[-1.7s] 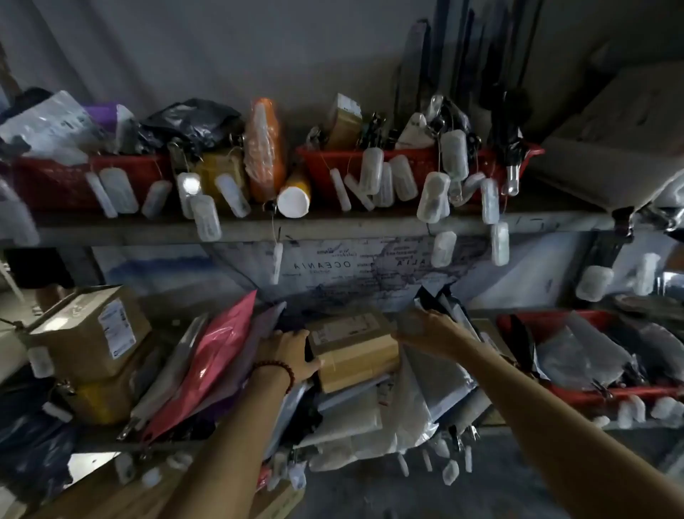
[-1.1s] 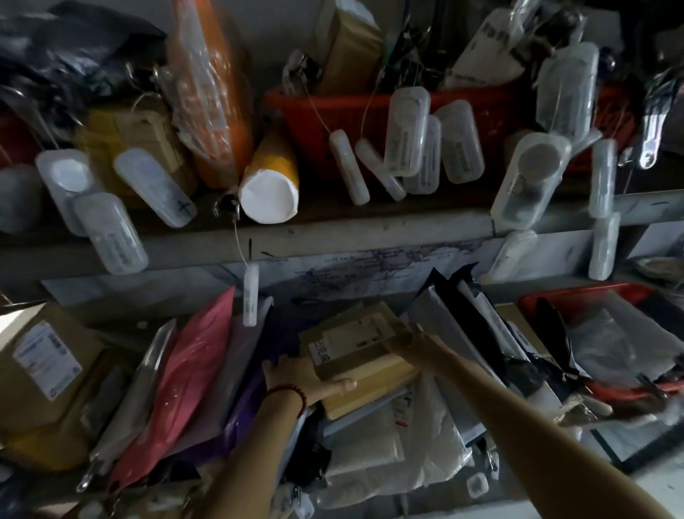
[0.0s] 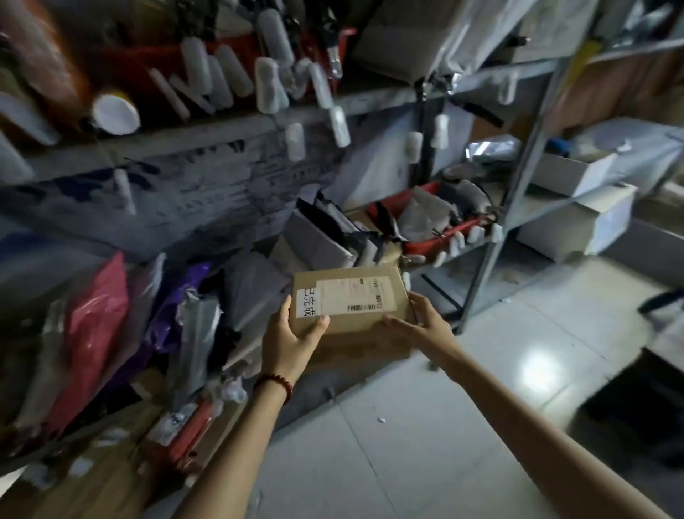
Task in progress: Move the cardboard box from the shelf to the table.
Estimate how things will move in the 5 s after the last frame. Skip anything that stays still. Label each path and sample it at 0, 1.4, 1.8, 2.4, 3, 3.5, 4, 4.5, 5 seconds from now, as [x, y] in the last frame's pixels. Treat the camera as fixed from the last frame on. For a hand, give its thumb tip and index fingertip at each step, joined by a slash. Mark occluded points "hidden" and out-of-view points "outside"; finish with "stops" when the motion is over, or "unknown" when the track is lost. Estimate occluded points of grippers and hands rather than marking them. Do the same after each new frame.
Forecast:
large cardboard box with white label: [351, 310] [585, 280] [617, 251] [658, 214] outside outside outside [666, 137] [617, 152]
left hand: [325, 317]/[293, 296] [555, 257]/[548, 236] [592, 228]/[586, 209] [644, 194]/[639, 175] outside outside outside outside/[672, 114] [656, 135]/[637, 133]
right hand: [384, 318]/[400, 292] [613, 291]/[659, 285] [641, 254]/[683, 251] outside outside outside outside outside [667, 132]/[654, 125]

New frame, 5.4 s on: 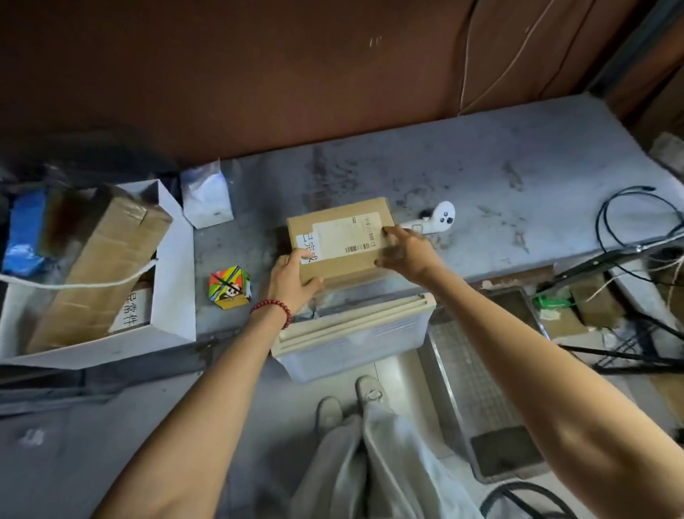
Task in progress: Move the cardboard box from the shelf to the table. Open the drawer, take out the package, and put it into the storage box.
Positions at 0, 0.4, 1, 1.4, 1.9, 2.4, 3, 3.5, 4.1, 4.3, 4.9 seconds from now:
translucent ribbed drawer flap: [358, 345] [358, 345] [358, 345] [358, 345] [358, 345] [358, 345] [357, 355] [361, 369] [352, 333] [351, 327] [354, 335]
left hand: [319, 278]/[310, 257] [313, 273]/[309, 247] [343, 363]/[330, 344] [350, 376]/[341, 359] [355, 382]/[349, 369] [349, 384]/[342, 368] [350, 416]/[347, 401] [351, 416]/[343, 411] [324, 354]/[316, 356] [321, 341]/[315, 347] [339, 361]/[325, 344]
right hand: [379, 260]/[387, 227] [377, 254]/[394, 231] [390, 330]/[391, 310] [394, 346]/[395, 331] [382, 366]/[386, 355] [385, 375]/[387, 354] [402, 398]/[402, 384] [406, 390]/[407, 383] [387, 332]/[391, 329] [383, 323]/[388, 320] [368, 355]/[384, 330]

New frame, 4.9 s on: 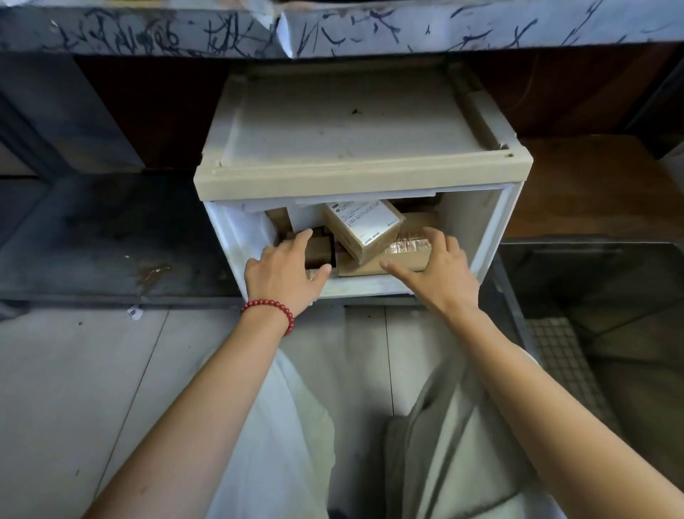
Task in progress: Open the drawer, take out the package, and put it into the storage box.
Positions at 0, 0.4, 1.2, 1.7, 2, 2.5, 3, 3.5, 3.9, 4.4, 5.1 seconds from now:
small cardboard package with white label: [363, 228] [363, 228] [347, 259] [339, 303] [322, 319] [342, 330] [342, 329] [339, 322] [461, 290] [620, 330] [502, 335]
left hand: [327, 257]/[308, 224] [334, 255]/[315, 227] [346, 274]/[326, 246] [327, 332]/[304, 294] [302, 335]/[290, 311] [330, 360]/[290, 296] [338, 379]/[297, 299] [299, 321]/[297, 313] [431, 266]/[411, 242] [551, 330]/[545, 278] [535, 333]/[513, 303]
right hand: [384, 260]/[422, 230] [377, 246]/[411, 219] [365, 269]/[375, 271] [356, 314]/[365, 286] [360, 317]/[358, 296] [394, 295]/[387, 292] [399, 294]/[384, 299] [376, 311]/[383, 301] [478, 287]/[492, 259] [644, 341]/[644, 353] [521, 336]/[526, 349]

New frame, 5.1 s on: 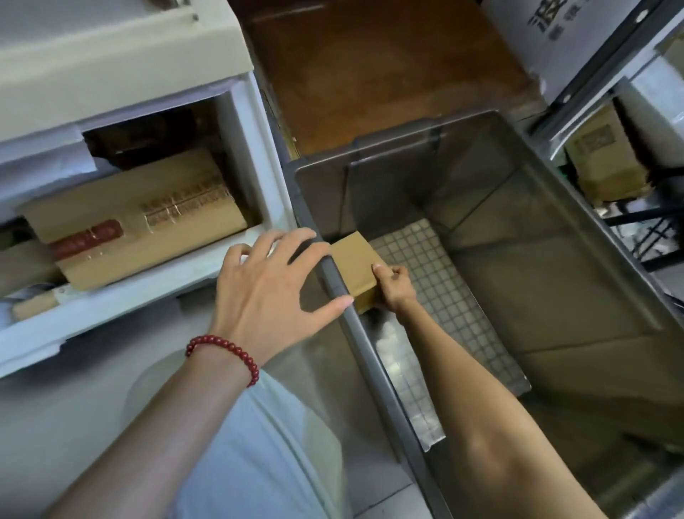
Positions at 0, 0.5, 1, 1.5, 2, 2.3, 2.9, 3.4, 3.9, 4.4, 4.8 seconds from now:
cardboard package with red tape: [137, 219] [137, 219] [137, 219] [137, 219] [137, 219] [138, 221] [89, 263] outside outside outside [46, 351]
left hand: [348, 291]/[323, 252] [350, 288]/[322, 249] [184, 287]/[163, 238] [64, 346]/[8, 283] [91, 300]/[23, 243] [116, 271]/[47, 234] [49, 324]/outside outside outside outside outside
right hand: [374, 263]/[386, 273] [361, 279]/[375, 268] [348, 219]/[368, 200] [139, 283]/[182, 216] [174, 256]/[224, 192] [176, 223]/[232, 188] [135, 281]/[197, 223] [68, 372]/[148, 299] [35, 446]/[77, 315] [92, 343]/[137, 313] [97, 308]/[204, 232]

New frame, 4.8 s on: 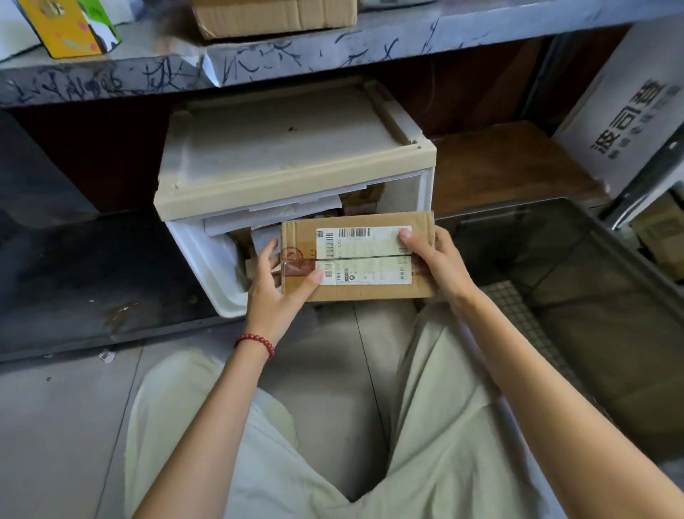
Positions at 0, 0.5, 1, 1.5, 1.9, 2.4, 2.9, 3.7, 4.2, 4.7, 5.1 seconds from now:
cardboard package with red tape: [359, 256] [550, 262] [563, 305] [516, 292] [524, 295] [511, 299] [496, 287] [503, 287] stops
left hand: [324, 273]/[283, 237] [506, 253]/[483, 207] [503, 280]/[501, 253] [497, 282]/[488, 264] [494, 282]/[486, 265] [496, 283]/[487, 267] [500, 284]/[492, 269] [476, 262]/[472, 249] [338, 272]/[330, 255] [286, 279]/[270, 256] [276, 272]/[261, 247]
right hand: [397, 233]/[410, 227] [614, 264]/[612, 276] [592, 326]/[566, 340] [511, 300]/[499, 308] [498, 301]/[492, 320] [484, 305]/[506, 328] [470, 298]/[479, 306] [506, 303]/[520, 285] [403, 256]/[414, 240] [342, 263]/[356, 242] [330, 255]/[348, 236]

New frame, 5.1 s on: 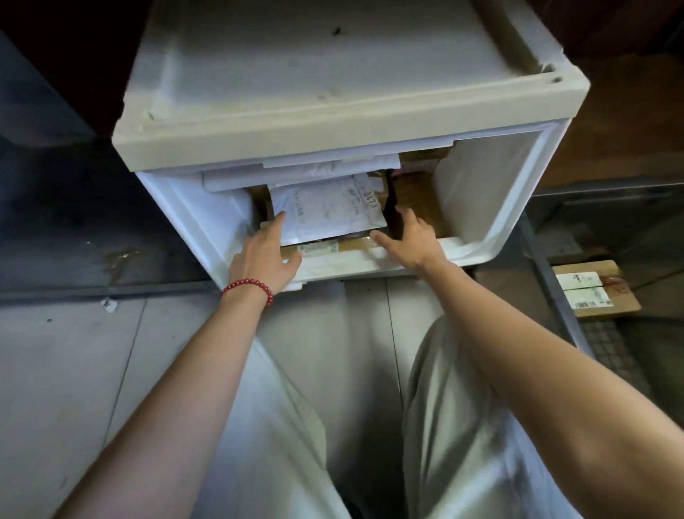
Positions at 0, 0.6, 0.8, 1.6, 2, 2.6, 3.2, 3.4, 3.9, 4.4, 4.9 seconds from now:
white padded envelope: [327, 208] [336, 223] [349, 246] [578, 282] [649, 373] [551, 379] [581, 398] [581, 398] hidden hidden hidden
left hand: [298, 247]/[281, 210] [286, 251]/[289, 229] [287, 250]/[286, 245] [566, 212]/[557, 146] [641, 316]/[633, 265] [587, 302]/[571, 263] [567, 277]/[545, 238] [502, 269]/[478, 232] [359, 276]/[338, 246] [300, 263]/[278, 235] [293, 243]/[282, 204]
right hand: [372, 231]/[397, 205] [380, 244]/[387, 216] [396, 237]/[402, 234] [644, 270]/[649, 266] outside [580, 388]/[580, 375] [585, 371]/[594, 357] [608, 334]/[620, 318] [468, 252]/[477, 228] [368, 251]/[384, 225] [348, 243]/[365, 218]

